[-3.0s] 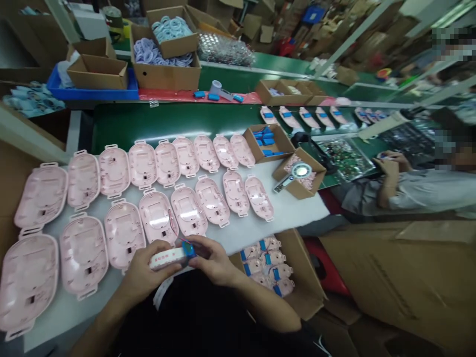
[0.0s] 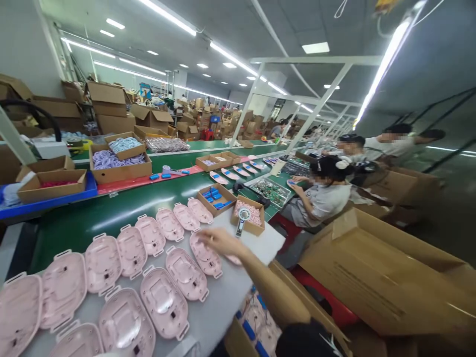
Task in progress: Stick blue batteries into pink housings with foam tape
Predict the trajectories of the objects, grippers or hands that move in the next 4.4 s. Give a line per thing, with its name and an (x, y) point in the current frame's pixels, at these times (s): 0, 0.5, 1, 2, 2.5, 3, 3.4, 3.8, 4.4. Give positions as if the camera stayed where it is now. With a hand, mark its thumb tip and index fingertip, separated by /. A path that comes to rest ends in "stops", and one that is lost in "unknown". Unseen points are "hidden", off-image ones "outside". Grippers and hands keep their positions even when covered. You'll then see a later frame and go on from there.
blue battery with wires: hidden hidden (179, 265) (153, 355) (186, 307) (219, 235) (204, 235) (199, 248) (199, 247)
right hand: (200, 242)/(196, 242) (210, 199)/(213, 199) (182, 257)/(170, 254) outside/(144, 349) (190, 320)/(184, 293) (219, 243)/(213, 225) (204, 241)/(200, 230) (205, 250)/(197, 245) (204, 249)/(196, 243)

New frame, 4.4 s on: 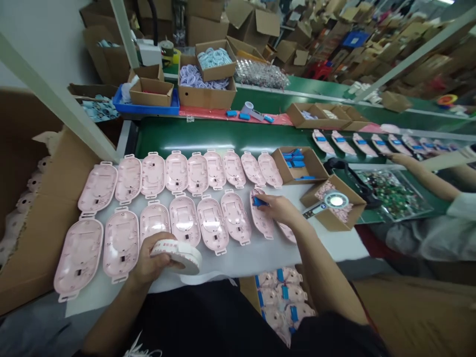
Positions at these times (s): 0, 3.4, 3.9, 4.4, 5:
white foam tape roll: (176, 256) hidden (184, 262) (185, 261) (181, 261)
blue battery with wires: (259, 201) (260, 131) stops
blue battery with wires: hidden hidden (249, 209) (213, 253) (208, 257)
right hand: (262, 205)/(255, 195) (291, 152)/(292, 151) (253, 207)/(241, 193) (211, 263)/(201, 239) (205, 269)/(201, 243)

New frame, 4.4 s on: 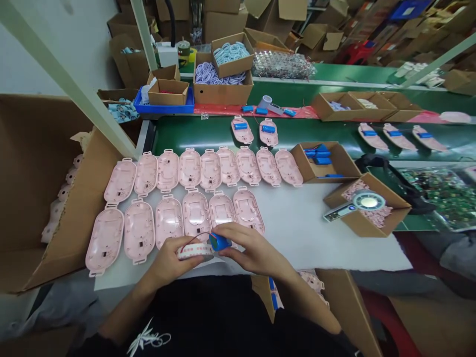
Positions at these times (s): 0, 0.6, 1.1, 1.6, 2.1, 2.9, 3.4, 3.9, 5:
white foam tape roll: (196, 252) (191, 251) (199, 262) (181, 242) (178, 241) (179, 248) (172, 230) (165, 213) hidden
blue battery with wires: (219, 241) (214, 245) (296, 204) (242, 203) (242, 204) (245, 193) (227, 120) (238, 123) (238, 123)
pink plastic housing: (248, 211) (248, 211) (248, 211) (248, 211) (248, 211) (251, 210) (228, 127) (235, 127) (235, 127)
left hand: (204, 257)/(202, 249) (198, 256)/(197, 243) (204, 258)/(204, 251) (184, 239)/(183, 233) (180, 237)/(179, 232) (170, 233)/(174, 228) unknown
right hand: (220, 254)/(210, 230) (214, 260)/(210, 235) (293, 209)/(295, 189) (245, 207)/(235, 198) (249, 207)/(236, 199) (250, 191)/(236, 184) (218, 122)/(219, 118) (206, 266)/(198, 260) (317, 139)/(317, 138)

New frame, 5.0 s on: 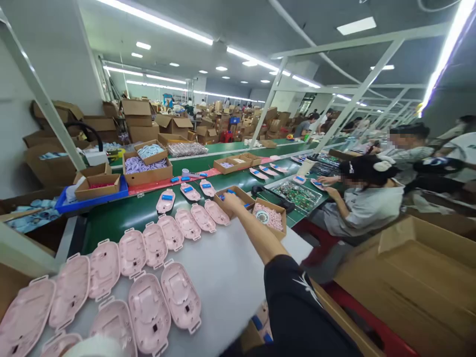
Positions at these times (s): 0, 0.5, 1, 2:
blue battery with wires: hidden hidden (211, 231) (158, 352)
right hand: (218, 196)/(219, 195) (229, 187)/(231, 186) (210, 225)/(207, 220) outside/(141, 350)

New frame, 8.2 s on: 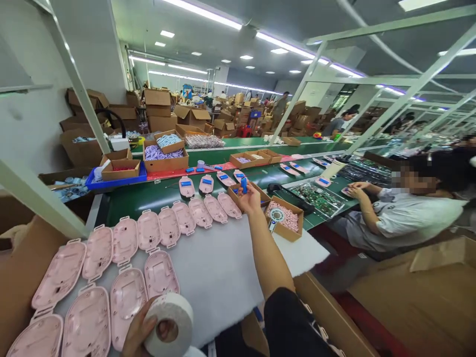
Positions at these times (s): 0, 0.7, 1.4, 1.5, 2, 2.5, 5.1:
white foam tape roll: (168, 325) (169, 325) (167, 316) (166, 313) (146, 314) (134, 331) (122, 299)
blue battery with wires: (244, 184) (174, 285) (183, 295) (184, 289) (199, 212) (181, 212) (179, 189)
left hand: (158, 310)/(164, 298) (174, 319)/(175, 310) (172, 316)/(173, 304) (172, 312)/(170, 301) (146, 304)/(148, 301) (131, 315)/(134, 310) (117, 301)/(115, 296)
right hand: (242, 185)/(242, 185) (183, 300)/(174, 287) (186, 317)/(178, 289) (185, 311)/(180, 283) (198, 220)/(199, 207) (188, 214)/(179, 210) outside

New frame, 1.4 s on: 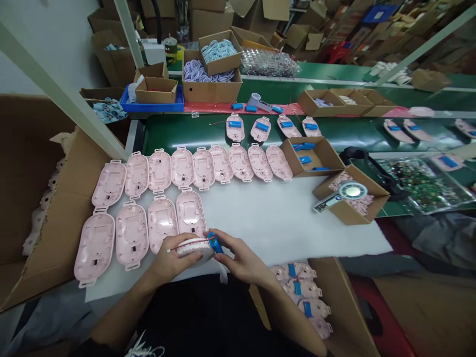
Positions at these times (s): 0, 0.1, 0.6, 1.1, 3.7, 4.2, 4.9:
white foam tape roll: (194, 249) (194, 247) (176, 244) (165, 252) (155, 225) (177, 238) (208, 255)
blue battery with wires: (215, 243) (217, 238) (249, 158) (217, 156) (223, 122) stops
left hand: (200, 252)/(200, 241) (199, 249)/(198, 238) (177, 238)/(177, 233) (163, 242)/(165, 236) (150, 227)/(149, 220) unknown
right hand: (213, 256)/(207, 231) (213, 253)/(209, 227) (243, 169)/(247, 152) (224, 160)/(213, 152) (226, 306)/(225, 298) unknown

